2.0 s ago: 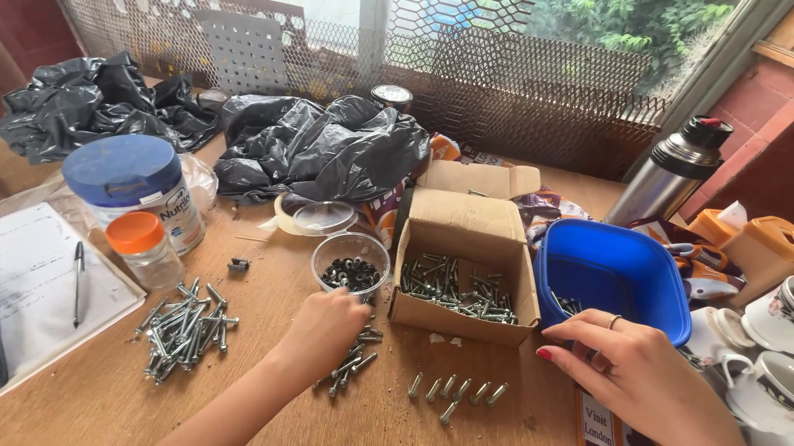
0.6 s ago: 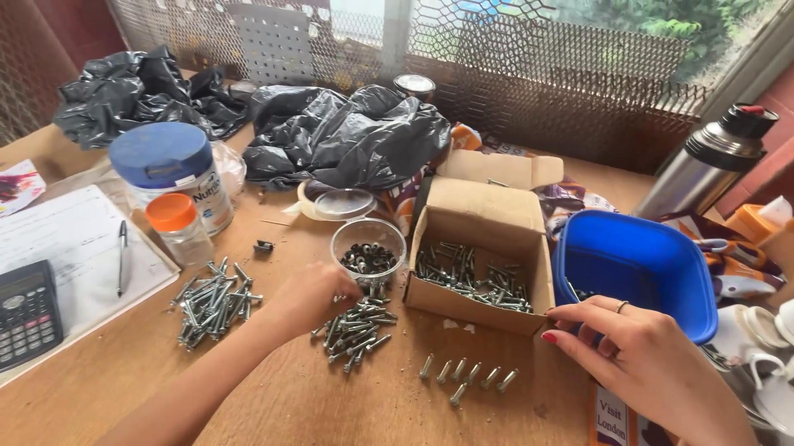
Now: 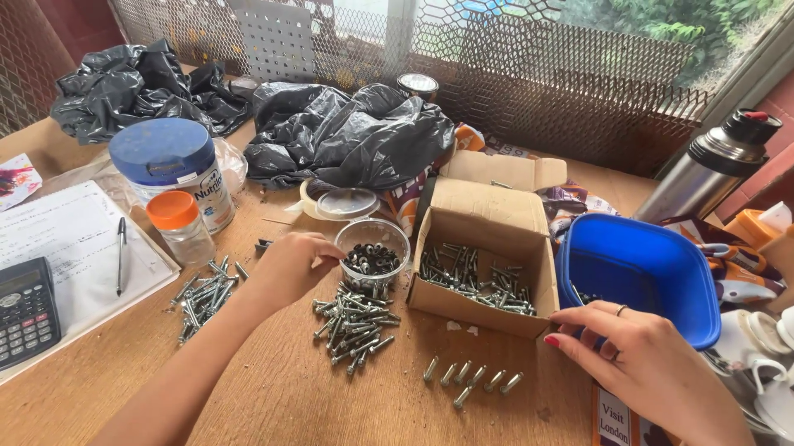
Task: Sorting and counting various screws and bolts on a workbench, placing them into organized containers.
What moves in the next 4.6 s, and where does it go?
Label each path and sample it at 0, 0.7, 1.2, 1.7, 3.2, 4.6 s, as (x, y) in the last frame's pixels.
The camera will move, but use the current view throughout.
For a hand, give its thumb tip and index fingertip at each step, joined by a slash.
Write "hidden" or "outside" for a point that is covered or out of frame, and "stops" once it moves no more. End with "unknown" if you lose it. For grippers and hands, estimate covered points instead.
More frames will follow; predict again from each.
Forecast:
short silver bolt: hidden hidden hidden (495, 258) (479, 388) (480, 397)
left hand: (334, 263)/(346, 259) (455, 242)/(459, 249) (446, 243)/(453, 248) (492, 243)/(499, 223) (513, 357)/(526, 313) (462, 235)/(469, 232)
right hand: (560, 346)/(552, 327) (576, 325)/(570, 308) (570, 330)/(565, 312) (562, 322)/(554, 303) (492, 381)/(491, 380) (620, 342)/(610, 327)

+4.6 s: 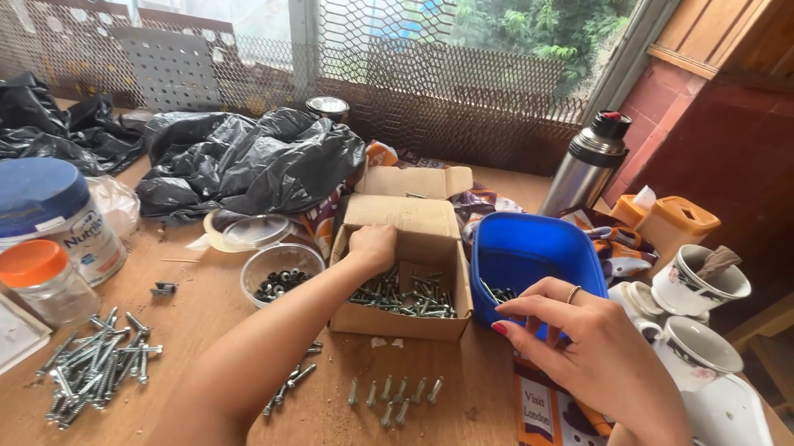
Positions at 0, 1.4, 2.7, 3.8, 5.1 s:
short silver bolt: hidden (422, 314) (420, 415) stops
left hand: (380, 250)/(388, 246) (423, 323)/(408, 320) (390, 318)/(366, 314) (399, 296)/(399, 299) (398, 286)/(405, 279)
right hand: (508, 332)/(500, 319) (447, 341)/(438, 316) (434, 400)/(441, 406) (515, 339)/(514, 314) (494, 347)/(486, 322)

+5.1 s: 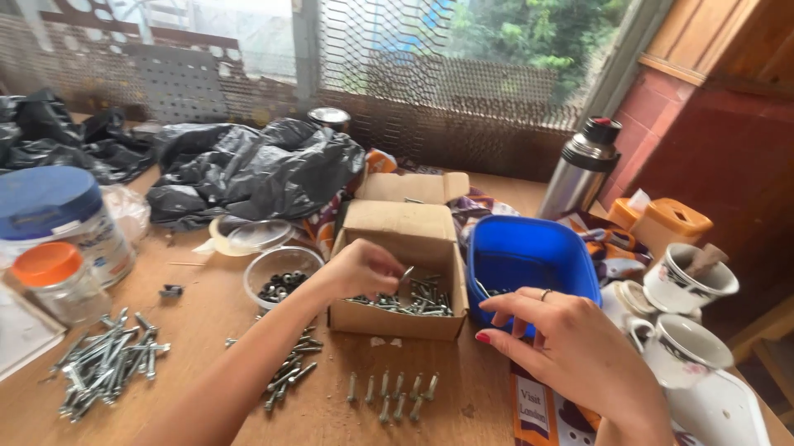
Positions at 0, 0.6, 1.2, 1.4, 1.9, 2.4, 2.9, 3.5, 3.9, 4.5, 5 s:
silver screw: (404, 276) (274, 334) hidden hidden hidden hidden hidden hidden hidden hidden hidden
silver screw: hidden hidden hidden hidden hidden (401, 266) (341, 296) (265, 352) hidden hidden hidden
left hand: (397, 284)/(404, 277) (253, 335)/(267, 345) (266, 326)/(289, 339) (337, 308)/(347, 318) (387, 263)/(393, 265) (400, 272)/(394, 272) (340, 296)/(343, 293) (249, 350)/(260, 364) (342, 323)/(349, 311) (370, 288)/(373, 273) (343, 288)/(350, 271)
right hand: (487, 337)/(480, 314) (461, 338)/(456, 323) (485, 340)/(476, 316) (503, 329)/(493, 308) (526, 331)/(517, 311) (530, 335)/(522, 312) (483, 340)/(474, 317) (466, 356)/(458, 334) (472, 322)/(468, 311) (435, 297)/(434, 294) (432, 294)/(437, 289)

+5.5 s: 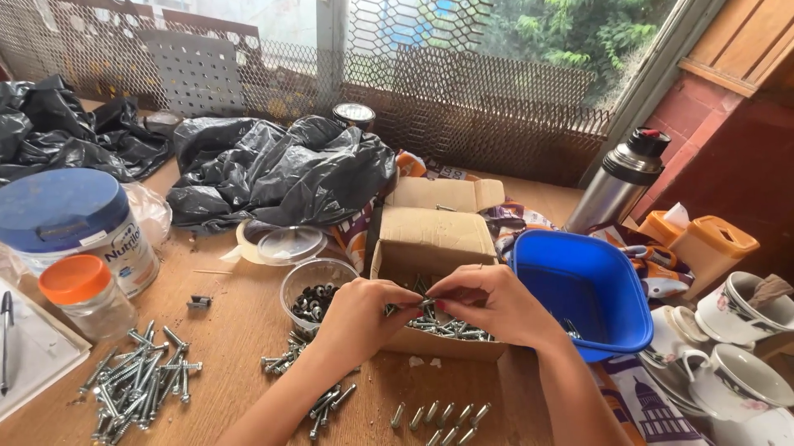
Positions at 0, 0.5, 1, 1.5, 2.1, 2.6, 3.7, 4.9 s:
silver screw: (423, 302) (348, 337) hidden hidden hidden hidden hidden hidden
silver screw: hidden hidden hidden (445, 286) (409, 299) hidden hidden hidden
left hand: (421, 312)/(425, 303) (328, 326)/(344, 337) (318, 330)/(322, 329) (313, 320)/(318, 318) (408, 312)/(411, 308) (325, 345)/(342, 345) (331, 328)/(339, 331) (383, 304)/(371, 318)
right hand: (441, 305)/(427, 298) (452, 284)/(452, 279) (454, 299)/(456, 295) (448, 292)/(449, 286) (412, 310)/(408, 303) (452, 274)/(441, 273) (453, 310)/(449, 305) (434, 293)/(434, 276)

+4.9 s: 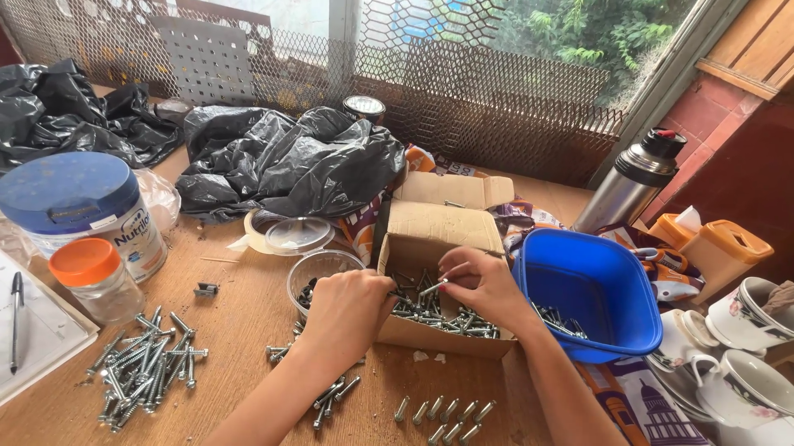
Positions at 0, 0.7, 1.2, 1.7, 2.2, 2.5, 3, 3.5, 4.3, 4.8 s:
silver screw: (432, 289) (390, 327) hidden hidden hidden hidden hidden hidden hidden hidden
silver screw: hidden hidden hidden hidden hidden (407, 274) (403, 300) (394, 309) hidden hidden
left hand: (390, 297)/(377, 310) (371, 321)/(378, 335) (321, 315)/(334, 313) (331, 324)/(333, 313) (359, 305)/(337, 308) (355, 293)/(335, 308) (390, 290)/(404, 276) (381, 318)/(391, 307) (336, 317)/(341, 319) (381, 335)/(393, 348)
right hand: (441, 288)/(441, 270) (436, 306)/(439, 278) (438, 312)/(434, 289) (475, 281)/(469, 263) (441, 280)/(430, 283) (413, 278)/(410, 275) (405, 313)/(395, 301) (422, 307)/(405, 295) (483, 300)/(471, 285) (483, 330)/(482, 321)

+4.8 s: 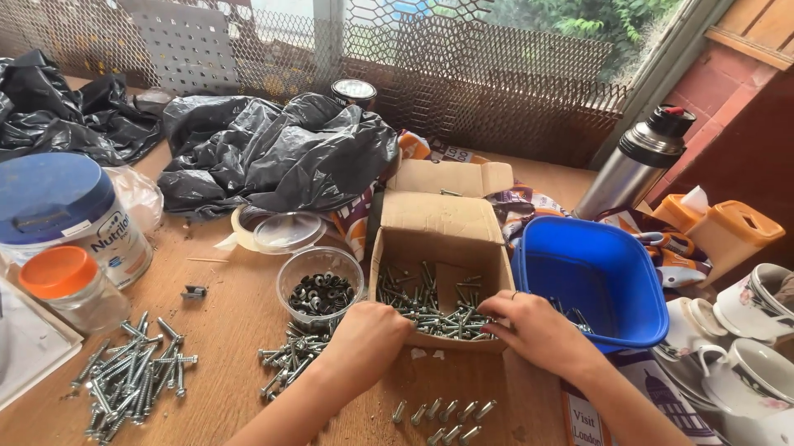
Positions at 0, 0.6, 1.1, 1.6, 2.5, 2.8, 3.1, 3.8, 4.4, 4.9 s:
short silver bolt: hidden hidden hidden (487, 300) (500, 440) (488, 436) stops
silver screw: hidden hidden hidden hidden hidden hidden (433, 291) (476, 319) (303, 357) hidden
short silver bolt: hidden hidden hidden hidden hidden hidden hidden (477, 337) (469, 345) (535, 317)
left hand: (376, 335)/(390, 348) (382, 358)/(384, 381) (374, 353)/(384, 376) (369, 336)/(380, 353) (398, 300)/(407, 302) (393, 299)/(399, 302) (430, 298)/(434, 285) (476, 334)/(478, 318) (302, 359)/(298, 360) (358, 309)/(345, 317)
right hand: (482, 327)/(481, 317) (493, 340)/(486, 329) (490, 330)/(489, 325) (500, 296)/(490, 290) (515, 428)/(512, 432) (511, 419)/(512, 430) (512, 421)/(515, 428) (481, 352)/(479, 345) (473, 358)/(470, 352) (530, 335)/(526, 334)

